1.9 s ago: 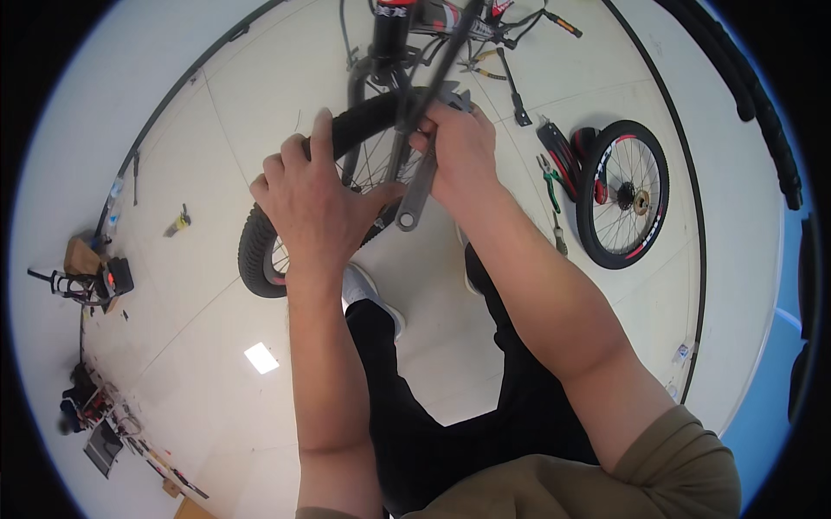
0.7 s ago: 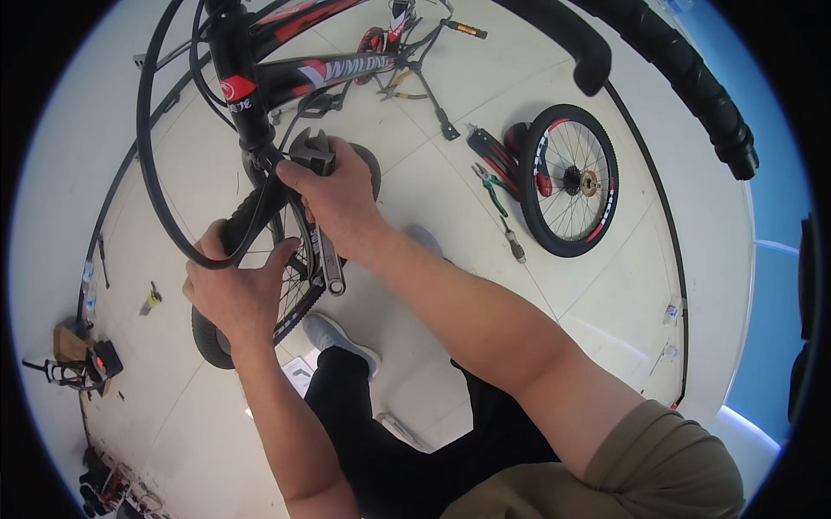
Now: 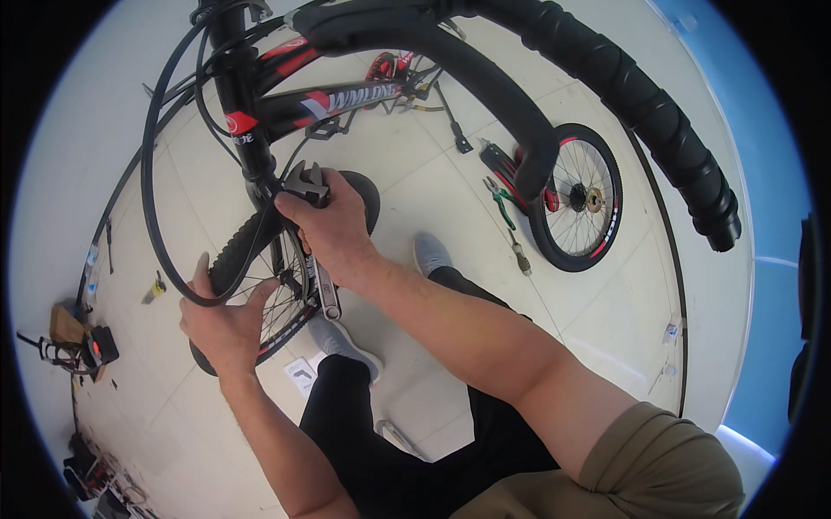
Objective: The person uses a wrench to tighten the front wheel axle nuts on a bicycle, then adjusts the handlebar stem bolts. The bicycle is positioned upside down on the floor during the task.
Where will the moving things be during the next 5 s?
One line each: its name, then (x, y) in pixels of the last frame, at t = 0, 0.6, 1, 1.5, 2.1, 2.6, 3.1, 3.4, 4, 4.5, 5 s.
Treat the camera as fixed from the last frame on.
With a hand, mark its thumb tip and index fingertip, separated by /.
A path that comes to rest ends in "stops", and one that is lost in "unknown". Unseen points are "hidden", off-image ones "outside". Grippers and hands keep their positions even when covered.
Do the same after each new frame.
silver adjustable wrench: (314, 241) (331, 240) (334, 235) (353, 237) (352, 239) (389, 231) (393, 298) (367, 275) (358, 265) stops
black and red bicycle: (264, 188) (275, 168) (273, 174) (279, 168) (287, 165) (288, 163) (273, 176) (256, 192) (240, 215) (230, 228) (231, 234)
left hand: (271, 281)/(212, 266) (281, 250)/(227, 236) (241, 254)/(206, 251) (240, 259)/(206, 256) (255, 257)/(220, 251) (254, 254)/(216, 248) (242, 271)/(218, 254) (234, 271)/(217, 256) (229, 276)/(211, 263) (227, 282)/(208, 266) (225, 284)/(208, 268)
right hand: (277, 199)/(293, 191) (289, 184)/(307, 177) (293, 187)/(312, 181) (326, 178)/(329, 183) (310, 180)/(325, 184) (368, 170)/(359, 182) (377, 297)/(379, 293) (360, 281)/(359, 275) (353, 271)/(352, 265) (355, 271)/(350, 265) (352, 280)/(350, 270)

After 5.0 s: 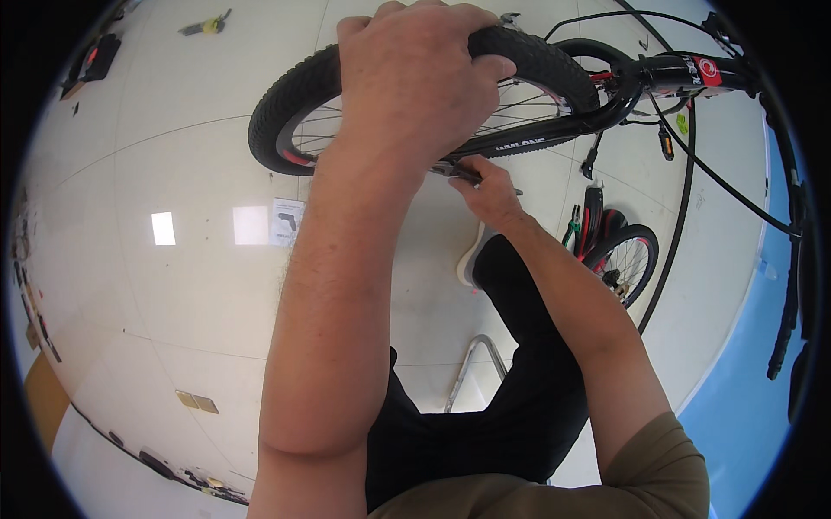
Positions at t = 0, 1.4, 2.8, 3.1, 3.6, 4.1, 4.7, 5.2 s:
silver adjustable wrench: (470, 175) (461, 169) (450, 172) (457, 175) (452, 174) (446, 174) (408, 184) hidden
left hand: (508, 67)/(489, 30) (501, 68)/(479, 32) (497, 64)/(468, 24) (493, 64)/(470, 26) (495, 66)/(466, 25) (494, 66)/(462, 25) stops
right hand: (454, 178)/(458, 168) (443, 176)/(448, 166) (439, 174)/(436, 165) (443, 177)/(439, 163) (438, 180)/(443, 172) (431, 181)/(439, 179) (396, 178)/(385, 181) (368, 177)/(364, 182)

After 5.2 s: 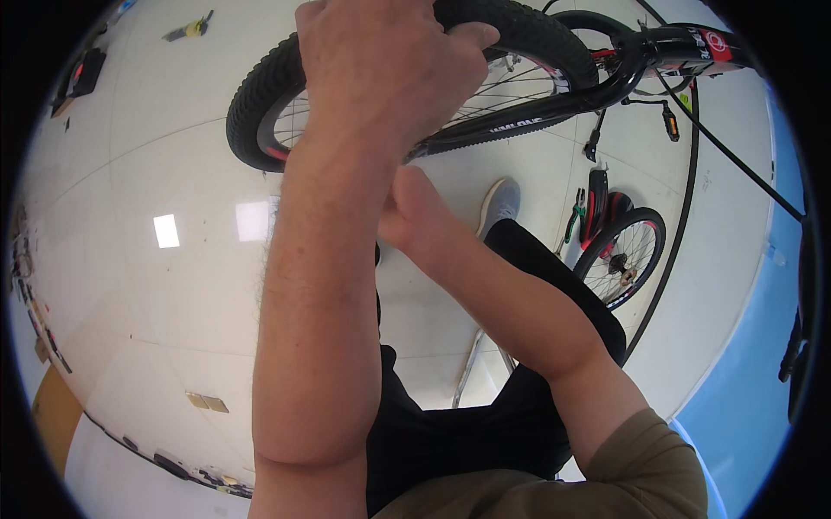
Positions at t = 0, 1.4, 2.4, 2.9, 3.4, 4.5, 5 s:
silver adjustable wrench: hidden (464, 155) (461, 158) (452, 155) (432, 167) (413, 188) (615, 252)
left hand: (497, 38)/outside (476, 40)/(454, 6) (488, 40)/(464, 1) (493, 42)/(464, 3) (491, 36)/outside (479, 43)/(461, 12) (476, 53)/(456, 3)
right hand: (370, 157)/(366, 162) (494, 165)/(496, 158) (488, 167)/(488, 165) (480, 164)/(473, 158) (418, 173)/(432, 166) (397, 202)/(392, 207) (595, 245)/(590, 275)

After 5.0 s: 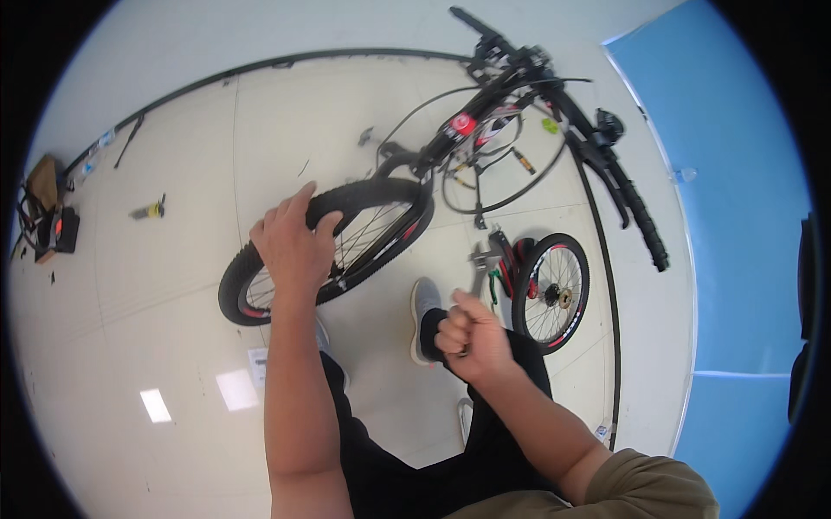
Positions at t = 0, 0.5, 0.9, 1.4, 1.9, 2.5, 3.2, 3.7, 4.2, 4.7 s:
silver adjustable wrench: (476, 288) (622, 243) (606, 209) (606, 198) (611, 168) (647, 196) (642, 211) (615, 267) (594, 337) (492, 337)
black and red bicycle: (423, 163) (406, 171) (423, 168) (423, 174) (432, 172) (478, 201) (482, 211) (472, 209) (461, 205) (463, 204)
left hand: (334, 216)/(313, 189) (320, 217)/(295, 201) (319, 223)/(292, 205) (305, 259)/(277, 249) (377, 302)/(358, 290) (425, 344)/(406, 329) (451, 348)/(429, 333) (445, 343)/(423, 326) (428, 339)/(415, 332) (443, 342)/(415, 328)
right hand: (459, 292)/(468, 312) (638, 216)/(609, 215) (607, 187)/(607, 210) (607, 177)/(608, 199) (611, 148)/(612, 168) (648, 174)/(649, 193) (650, 180)/(651, 204) (626, 248)/(603, 249) (583, 344)/(570, 339) (481, 359)/(470, 366)

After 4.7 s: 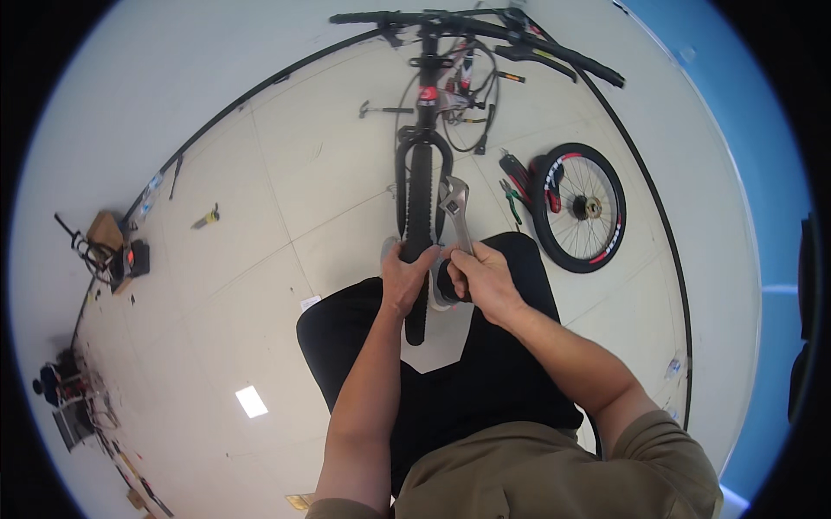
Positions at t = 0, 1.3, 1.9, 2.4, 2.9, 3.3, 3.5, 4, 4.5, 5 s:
silver adjustable wrench: (461, 230) (445, 186) (443, 186) (446, 188) (510, 226) (575, 242) (585, 246) (583, 242) (501, 169) (511, 132)
black and red bicycle: (423, 135) (457, 138) (452, 139) (454, 137) (448, 138) stops
left hand: (436, 250)/(419, 246) (469, 258)/(453, 234) (475, 273)/(446, 231) (468, 277)/(444, 230) (465, 268)/(439, 231) (452, 265)/(434, 233) (445, 267)/(428, 236) stops
right hand: (456, 251)/(447, 258) (443, 206)/(445, 205) (440, 200)/(445, 207) (446, 202)/(448, 208) (506, 247)/(497, 248) (575, 252)/(558, 252) (580, 255)/(566, 255) (579, 254)/(565, 256) (503, 197)/(495, 186) (498, 148)/(494, 132)

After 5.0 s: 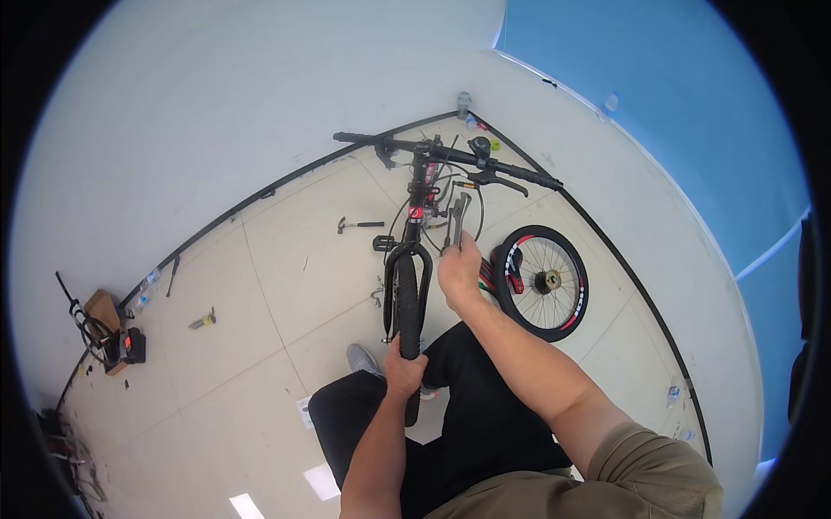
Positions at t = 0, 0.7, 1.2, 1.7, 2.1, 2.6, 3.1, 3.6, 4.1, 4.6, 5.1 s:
silver adjustable wrench: (458, 231) (440, 231) (445, 230) (434, 294) (392, 330) (386, 331) (379, 333) (374, 351) (337, 354) (371, 356) (380, 366)
left hand: (420, 356)/(405, 334) (420, 357)/(402, 333) (421, 356)/(402, 332) (420, 355)/(403, 333) (418, 351)/(408, 340) (414, 352)/(404, 344) (389, 346)/(391, 337) (371, 338)/(379, 338) (343, 350)/(351, 348) (374, 360)/(384, 365) (390, 371)/(383, 368)
right hand: (450, 247)/(445, 234) (444, 244)/(442, 229) (440, 251)/(437, 235) (436, 314)/(432, 303) (399, 346)/(395, 334) (394, 342)/(395, 336) (388, 345)/(391, 341) (401, 322)/(407, 319) (394, 295)/(420, 268) (406, 279)/(425, 257) (399, 283)/(420, 265)

